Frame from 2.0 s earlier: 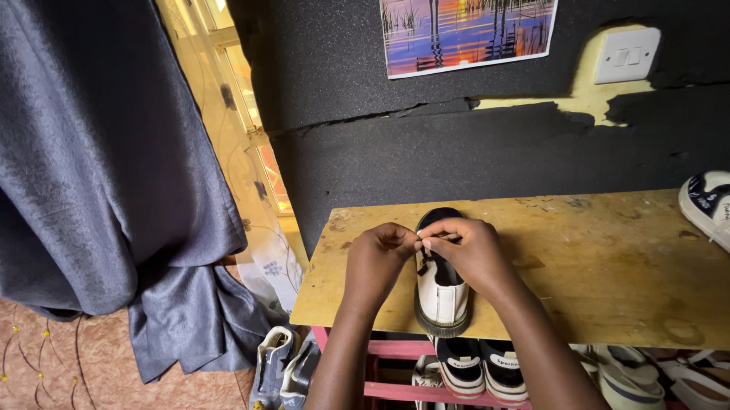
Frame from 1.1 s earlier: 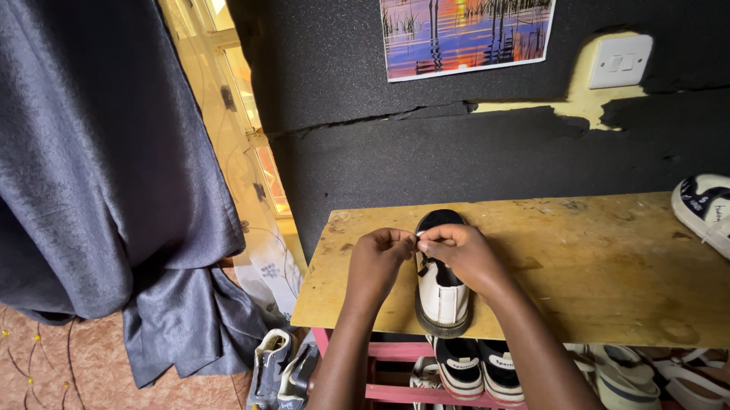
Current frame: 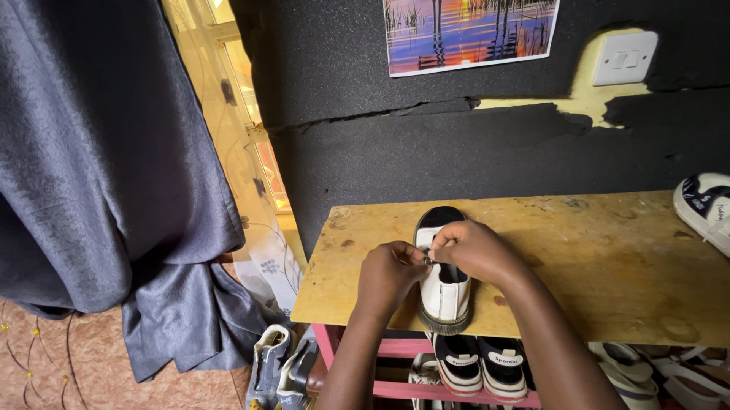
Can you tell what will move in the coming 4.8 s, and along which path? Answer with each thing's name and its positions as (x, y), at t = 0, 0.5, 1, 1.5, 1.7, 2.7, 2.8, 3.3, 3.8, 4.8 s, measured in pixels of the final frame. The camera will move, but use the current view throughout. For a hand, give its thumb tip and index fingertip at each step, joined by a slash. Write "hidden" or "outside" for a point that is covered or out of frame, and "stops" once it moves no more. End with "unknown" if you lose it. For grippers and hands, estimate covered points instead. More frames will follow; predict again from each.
left hand: (428, 269)/(420, 263) (431, 271)/(429, 265) (425, 269)/(433, 261) (431, 275)/(432, 265) (428, 274)/(431, 263) (424, 259)/(420, 264) (425, 254)/(420, 263) (418, 250)/(421, 265) (421, 251)/(417, 261) (407, 250)/(411, 264)
right hand: (433, 254)/(434, 257) (442, 266)/(443, 266) (444, 265)/(441, 267) (449, 264)/(442, 267) (446, 264)/(442, 266) (434, 260)/(438, 261) (434, 260)/(439, 261) (426, 265)/(424, 252) stops

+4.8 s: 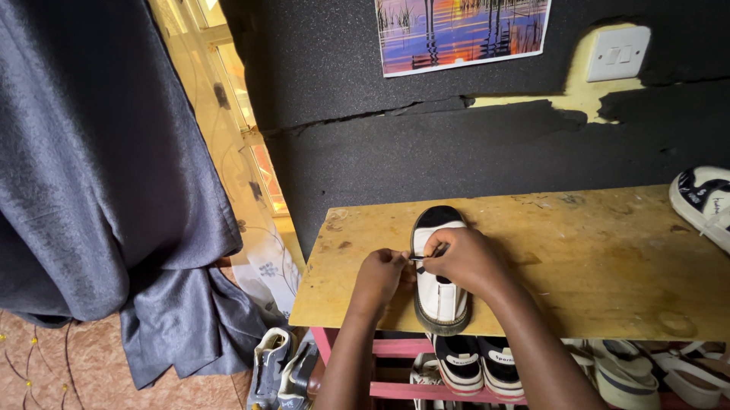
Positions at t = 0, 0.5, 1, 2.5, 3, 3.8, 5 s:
white and black strap shoe: (440, 276) (442, 276) (441, 273) (443, 266) (442, 272) (443, 273) (487, 247)
left hand: (405, 251)/(409, 265) (395, 249)/(395, 264) (407, 255)/(405, 267) (367, 243)/(371, 242) (362, 247)/(362, 242) (413, 241)/(401, 233) (469, 242)/(472, 242)
right hand: (429, 266)/(431, 262) (424, 265)/(424, 256) (444, 264)/(430, 251) (470, 242)/(485, 220) (467, 252)/(478, 254) (462, 253)/(458, 256) (509, 233)/(502, 224)

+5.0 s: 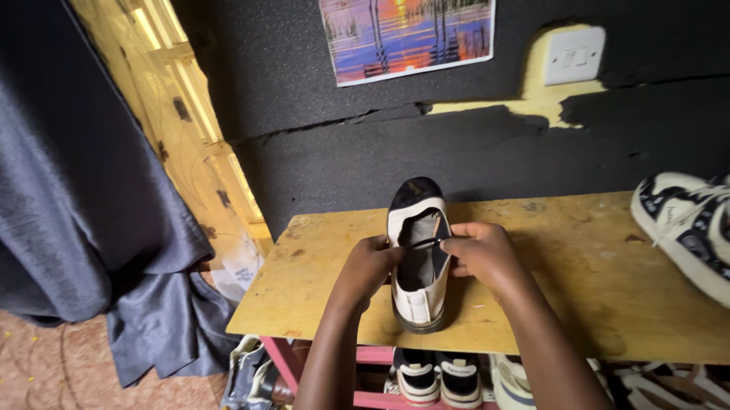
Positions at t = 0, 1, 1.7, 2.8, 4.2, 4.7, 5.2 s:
white and black strap shoe: (419, 256) (529, 251) (560, 256) (583, 245) stops
left hand: (402, 251)/(409, 251) (516, 228)/(482, 232) (565, 240)/(524, 242) (394, 252)/(394, 257) (348, 246)/(359, 257) (386, 262)/(386, 261) (368, 269)/(372, 266)
right hand: (445, 243)/(444, 233) (578, 242)/(568, 230) (608, 249)/(605, 232) (445, 240)/(437, 228) (385, 248)/(396, 263) (418, 255)/(413, 243) (418, 267)/(409, 254)

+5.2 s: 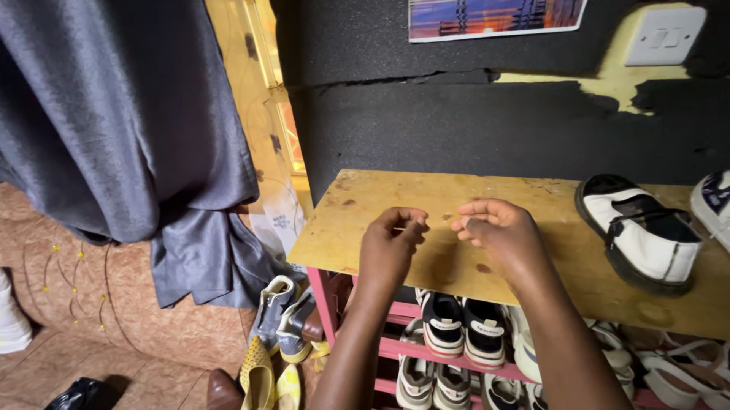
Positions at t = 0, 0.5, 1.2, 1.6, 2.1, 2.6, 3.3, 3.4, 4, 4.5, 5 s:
brown leather shoe: (314, 326) (314, 326) (314, 326) (314, 326) (329, 306) (340, 304) (273, 272) (250, 263) (199, 229) (315, 180) (396, 197)
left hand: (421, 220)/(423, 219) (349, 215)/(353, 214) (228, 245)/(235, 245) (221, 255)/(231, 254) (226, 263)/(235, 262) (232, 266)/(239, 266) (235, 262)/(241, 261) (235, 256)/(234, 253) (211, 209)/(237, 213) (264, 199)/(279, 192) (295, 212)/(308, 206)
right hand: (471, 225)/(460, 213) (400, 223)/(392, 215) (259, 254)/(255, 247) (287, 268)/(303, 268) (322, 305)/(329, 309) (330, 311)/(334, 310) (277, 272)/(287, 270) (260, 258)/(271, 255) (191, 241)/(204, 221) (316, 216)/(335, 196) (385, 223)/(396, 209)

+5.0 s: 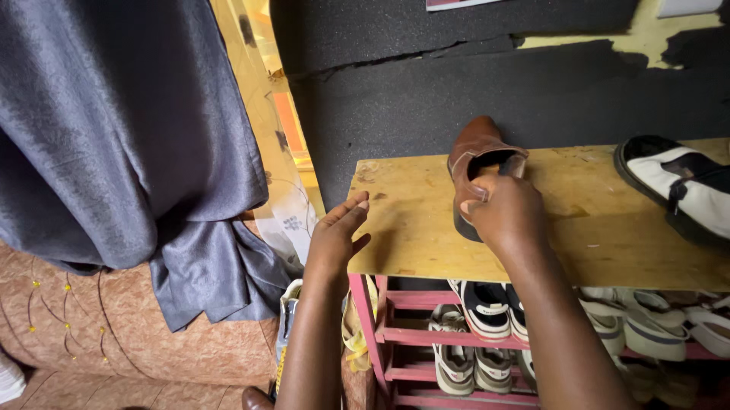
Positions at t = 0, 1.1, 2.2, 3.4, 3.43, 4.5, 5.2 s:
brown leather shoe: (484, 173) (503, 180) stops
brown leather shoe: (257, 400) hidden outside outside outside (304, 344) (265, 267)
left hand: (362, 205)/(369, 196) (259, 241)/(274, 227) (285, 387)/(289, 391) (277, 392)/(280, 400) (275, 391)/(278, 399) (260, 361)/(272, 361) (226, 275)/(253, 276)
right hand: (465, 205)/(473, 188) (400, 209)/(402, 189) (305, 312)/(310, 300) (312, 334)/(313, 327) (312, 333)/(313, 327) (305, 346)/(313, 344) (274, 285)/(276, 286)

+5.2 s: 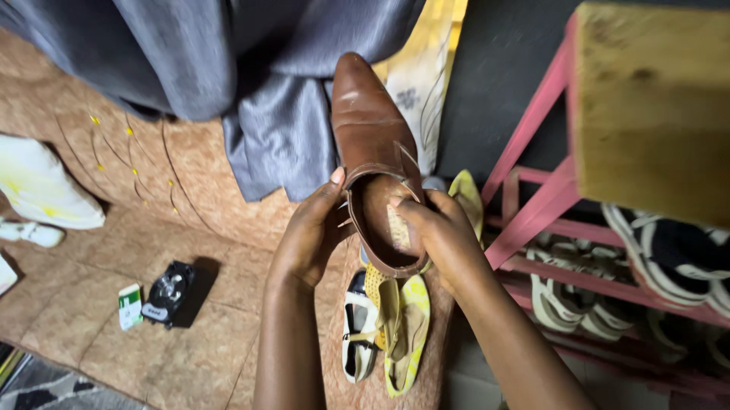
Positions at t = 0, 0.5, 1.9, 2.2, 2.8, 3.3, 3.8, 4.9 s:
brown leather shoe: (376, 169) (473, 112) outside hidden outside outside outside outside
left hand: (336, 175)/(362, 179) (462, 177)/(447, 130) unknown
right hand: (398, 199)/(392, 198) (531, 170)/(490, 153) unknown

